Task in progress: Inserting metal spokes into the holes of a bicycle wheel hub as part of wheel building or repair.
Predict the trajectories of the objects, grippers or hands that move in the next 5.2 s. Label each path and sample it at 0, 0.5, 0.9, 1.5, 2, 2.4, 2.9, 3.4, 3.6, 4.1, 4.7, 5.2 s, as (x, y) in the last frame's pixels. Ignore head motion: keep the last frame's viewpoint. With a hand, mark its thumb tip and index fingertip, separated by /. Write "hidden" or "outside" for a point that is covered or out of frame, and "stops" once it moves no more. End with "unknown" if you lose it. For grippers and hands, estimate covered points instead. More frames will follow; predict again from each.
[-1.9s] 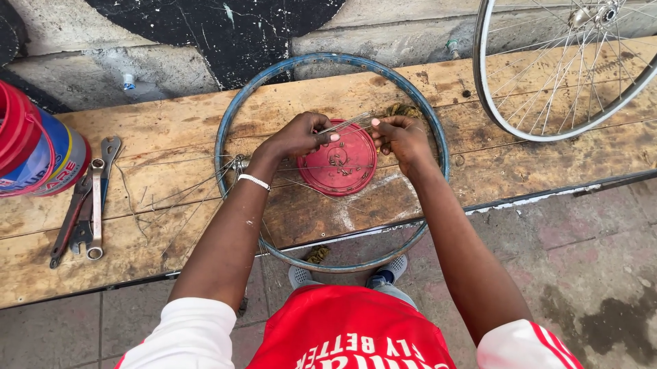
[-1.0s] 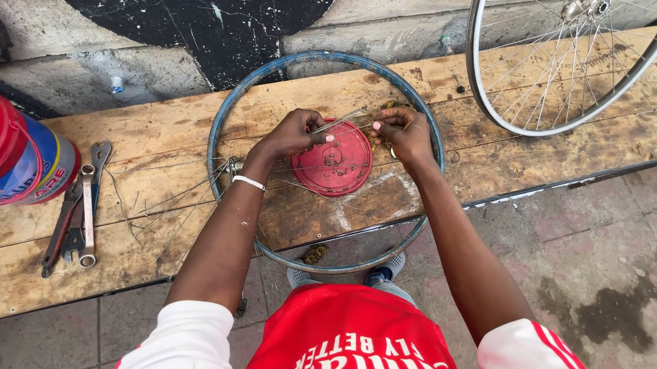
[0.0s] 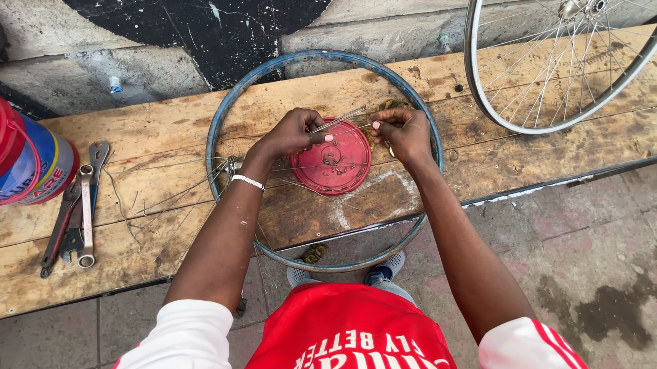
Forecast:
round red plastic lid: (331, 157) (331, 157) (331, 157) (331, 157) (331, 157) (331, 157) (331, 157) (331, 157) (331, 157) (331, 157) (343, 146) (350, 143)
right hand: (376, 126)/(375, 118) (374, 125)/(374, 118) (374, 122)/(374, 126) (372, 127)/(371, 124) (372, 114)/(372, 139) (373, 111)/(374, 140) (376, 119)/(372, 127) (374, 127)/(372, 139) (371, 114)/(369, 139) (369, 117)/(370, 140) (378, 140)/(382, 141) (349, 151)/(347, 136)

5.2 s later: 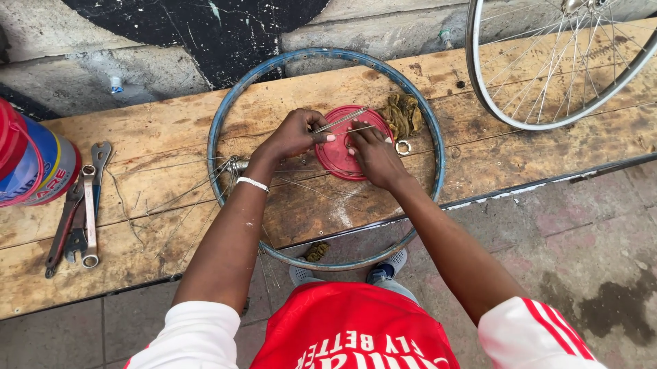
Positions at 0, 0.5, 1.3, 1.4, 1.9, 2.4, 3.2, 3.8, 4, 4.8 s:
left hand: (331, 138)/(330, 133) (333, 141)/(332, 128) (342, 130)/(332, 139) (337, 126)/(330, 137) (338, 133)/(330, 136) (333, 139)/(330, 131) stops
right hand: (351, 150)/(349, 135) (364, 155)/(354, 155) (379, 129)/(379, 128) (379, 129)/(376, 129) (373, 122)/(375, 120) (371, 126)/(376, 122) (372, 125)/(372, 118) (368, 126)/(372, 116) (369, 121)/(370, 125) (368, 113)/(368, 139)

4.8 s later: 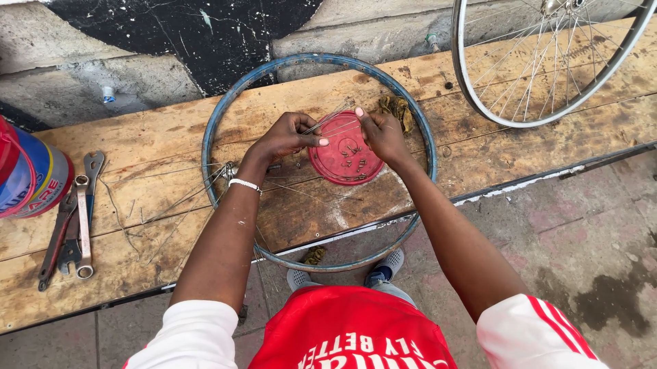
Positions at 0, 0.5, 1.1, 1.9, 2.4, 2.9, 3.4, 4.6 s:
right hand: (359, 114)/(360, 139) (361, 115)/(358, 133) (360, 118)/(359, 137) (376, 111)/(374, 117) (369, 118)/(367, 113) (365, 125)/(364, 115) (364, 125)/(363, 118) (362, 123)/(362, 123)

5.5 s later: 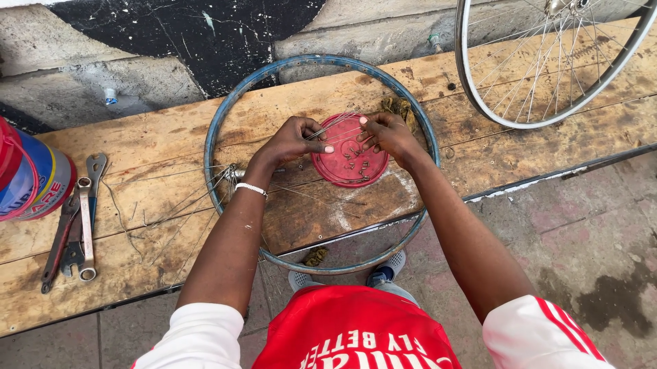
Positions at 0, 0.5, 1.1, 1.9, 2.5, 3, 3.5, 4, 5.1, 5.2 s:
left hand: (331, 152)/(326, 140) (332, 152)/(326, 139) (331, 152)/(325, 139) (330, 153)/(325, 139) (332, 154)/(325, 140) (331, 155)/(324, 139) (330, 156)/(322, 139) (329, 156)/(322, 139) (330, 142)/(326, 139) (329, 137)/(326, 139)

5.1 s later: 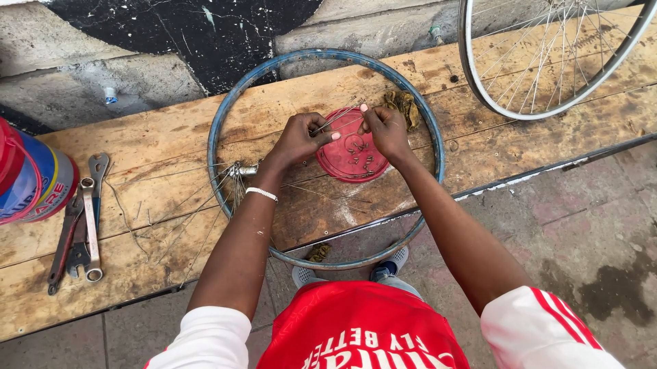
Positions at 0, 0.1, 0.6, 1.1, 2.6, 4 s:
left hand: (336, 136)/(331, 132) (334, 130)/(331, 132) stops
right hand: (361, 107)/(360, 129) (368, 108)/(366, 112) (359, 111)/(365, 103) (372, 104)/(369, 100) (372, 118)/(370, 126) (364, 113)/(365, 119)

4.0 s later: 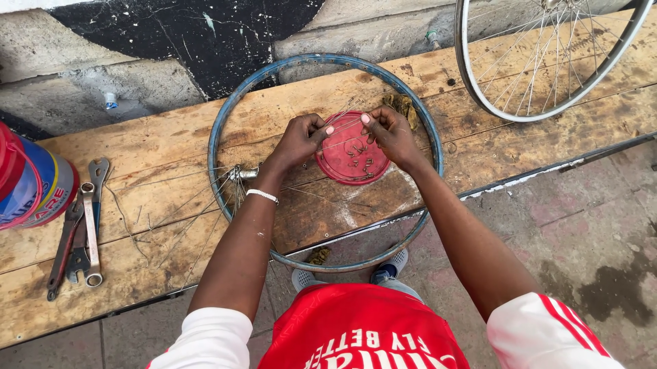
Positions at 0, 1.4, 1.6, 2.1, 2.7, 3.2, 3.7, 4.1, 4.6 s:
right hand: (363, 116)/(364, 123) (362, 118)/(363, 121) (361, 115)/(362, 126) (366, 123)/(364, 139) (368, 105)/(366, 99) (362, 105)/(362, 100) (359, 103)/(362, 103) (351, 108)/(354, 99) (351, 104)/(357, 106)

